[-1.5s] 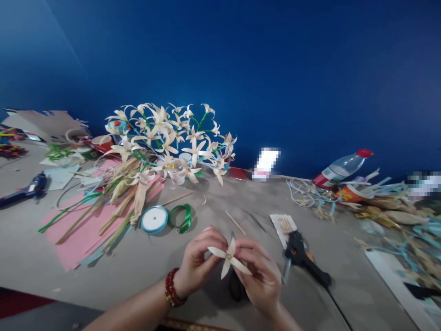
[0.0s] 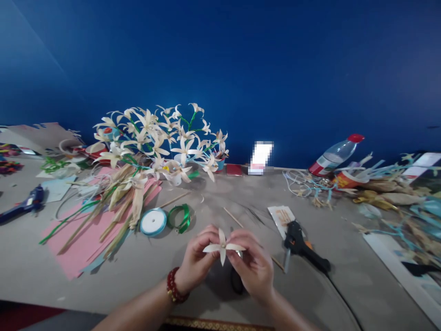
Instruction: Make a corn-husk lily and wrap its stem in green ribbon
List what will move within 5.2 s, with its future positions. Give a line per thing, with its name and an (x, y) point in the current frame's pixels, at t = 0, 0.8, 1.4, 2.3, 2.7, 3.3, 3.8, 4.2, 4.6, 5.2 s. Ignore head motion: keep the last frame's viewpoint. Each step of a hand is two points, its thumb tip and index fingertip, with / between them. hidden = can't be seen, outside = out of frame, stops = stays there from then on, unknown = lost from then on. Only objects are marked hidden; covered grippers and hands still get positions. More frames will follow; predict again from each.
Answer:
corn-husk lily flower: (223, 246) (222, 243) (220, 232) (216, 229) (217, 224) (223, 243) (226, 245) (225, 243) (218, 231) (221, 231)
left hand: (223, 249)/(223, 255) (222, 247)/(219, 252) (221, 242)/(220, 241) (218, 236)/(216, 239) (216, 233)/(212, 233) (217, 243)/(218, 248) (218, 245)/(221, 248) (219, 245)/(222, 249) (218, 240)/(216, 242) (222, 239)/(218, 243)
right hand: (229, 248)/(228, 250) (236, 250)/(227, 248) (229, 242)/(224, 240) (283, 213)/(278, 215) (347, 228)/(343, 251) (256, 231)/(261, 245) (250, 232)/(255, 244) (259, 233)/(255, 231) (304, 252)/(303, 233) (310, 251)/(304, 236)

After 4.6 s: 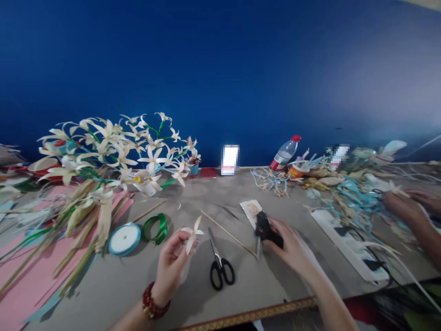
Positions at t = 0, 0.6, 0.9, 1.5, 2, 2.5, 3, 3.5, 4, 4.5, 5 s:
corn-husk lily flower: (194, 233) (196, 232) (197, 234) (202, 241) (200, 239) (196, 232) (194, 226) stops
black hot glue gun: (266, 230) (269, 227) (283, 215) (274, 242) (258, 245) (236, 268) (222, 266) (212, 255) stops
left hand: (194, 242)/(192, 244) (197, 240)/(195, 245) (197, 241)/(195, 247) (195, 245)/(196, 249) (193, 243)/(192, 246) (190, 238)/(191, 241) (191, 235)/(187, 239) stops
right hand: (271, 236)/(268, 220) (275, 234)/(270, 223) (278, 221)/(282, 209) (267, 243)/(260, 247) (244, 251)/(241, 250) (225, 266)/(226, 270) (215, 265)/(217, 267) (209, 256)/(211, 259) (208, 255)/(212, 260) stops

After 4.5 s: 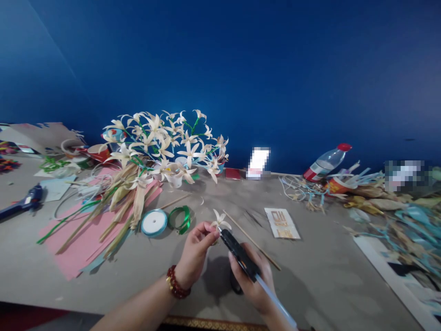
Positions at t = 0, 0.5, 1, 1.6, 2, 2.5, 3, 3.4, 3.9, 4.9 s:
corn-husk lily flower: (220, 221) (220, 221) (219, 221) (224, 248) (228, 257) (221, 224) (222, 220) (223, 223) (223, 225) (225, 227)
black hot glue gun: (240, 255) (240, 255) (259, 251) (288, 242) stops
single corn-husk petal: (203, 201) (203, 201) (203, 201) (203, 201) (200, 202) (231, 210) (225, 237) (226, 232) stops
left hand: (219, 232)/(214, 234) (218, 231)/(214, 234) (219, 233)/(214, 235) (225, 261)/(219, 256) (225, 270)/(220, 260) (220, 238)/(215, 240) (220, 232)/(217, 238) (222, 234)/(219, 239) stops
right hand: (233, 256)/(236, 263) (232, 256)/(237, 263) (252, 253)/(253, 250) (296, 245)/(290, 232) (202, 199)/(204, 197) (232, 208)/(233, 210) (232, 234)/(226, 232) (231, 231)/(228, 229) stops

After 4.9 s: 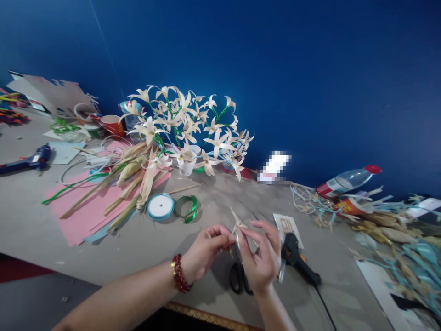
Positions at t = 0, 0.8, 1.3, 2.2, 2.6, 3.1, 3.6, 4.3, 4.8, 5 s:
corn-husk lily flower: (238, 227) (240, 229) (240, 234) (241, 231) (242, 232) (242, 232) (242, 233) (241, 235) (242, 240) (242, 240)
left hand: (236, 238)/(230, 241) (238, 243)/(233, 245) (240, 244)/(231, 245) (239, 240)/(232, 243) (239, 241)/(233, 243) (239, 242)/(232, 244) (239, 243)/(233, 245) (240, 245)/(233, 246) (241, 247)/(235, 245) (242, 248)/(236, 246)
right hand: (243, 232)/(243, 231) (245, 236)/(245, 236) (246, 245)/(251, 239) (240, 235)/(237, 230) (240, 235)/(238, 233) (240, 235)/(238, 235) (241, 237)/(240, 239) (243, 240)/(242, 239) (246, 246)/(244, 243) (246, 246)/(244, 243)

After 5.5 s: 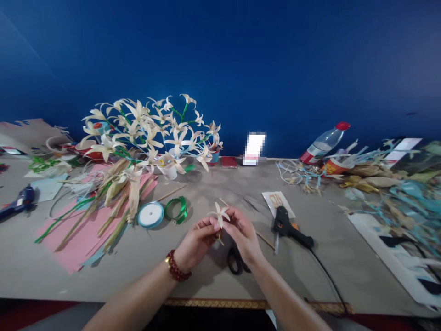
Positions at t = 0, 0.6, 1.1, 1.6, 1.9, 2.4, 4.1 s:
corn-husk lily flower: (220, 215) (221, 216) (225, 217) (224, 221) (219, 222) (212, 216) (278, 220)
left hand: (220, 225)/(218, 227) (221, 228)/(220, 229) (224, 229)/(220, 230) (223, 227)/(218, 228) (218, 225)/(214, 226) (217, 225)/(214, 227) (283, 236)/(277, 239)
right hand: (224, 221)/(223, 221) (223, 219)/(224, 223) (225, 220)/(224, 224) (224, 226)/(220, 223) (234, 216)/(229, 217) (275, 222)/(267, 224) (269, 229)/(286, 246)

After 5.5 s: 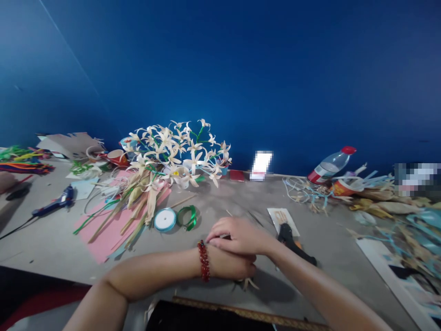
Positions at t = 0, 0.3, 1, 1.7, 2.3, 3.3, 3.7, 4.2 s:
corn-husk lily flower: (248, 282) (249, 284) (220, 237) (212, 217) (227, 224) (232, 225) (232, 225) (229, 224)
left hand: (256, 266)/(247, 261) (247, 266)/(242, 271) (216, 234)/(216, 236) (215, 227)/(213, 230) (227, 234)/(224, 235) (228, 235)/(226, 237) (228, 234)/(226, 237) (225, 232)/(224, 237)
right hand: (213, 240)/(204, 245) (216, 233)/(210, 235) (266, 194)/(265, 194) (235, 232)/(228, 230) (229, 229)/(229, 232) (231, 229)/(234, 234) (230, 229)/(233, 229) (230, 229)/(230, 232)

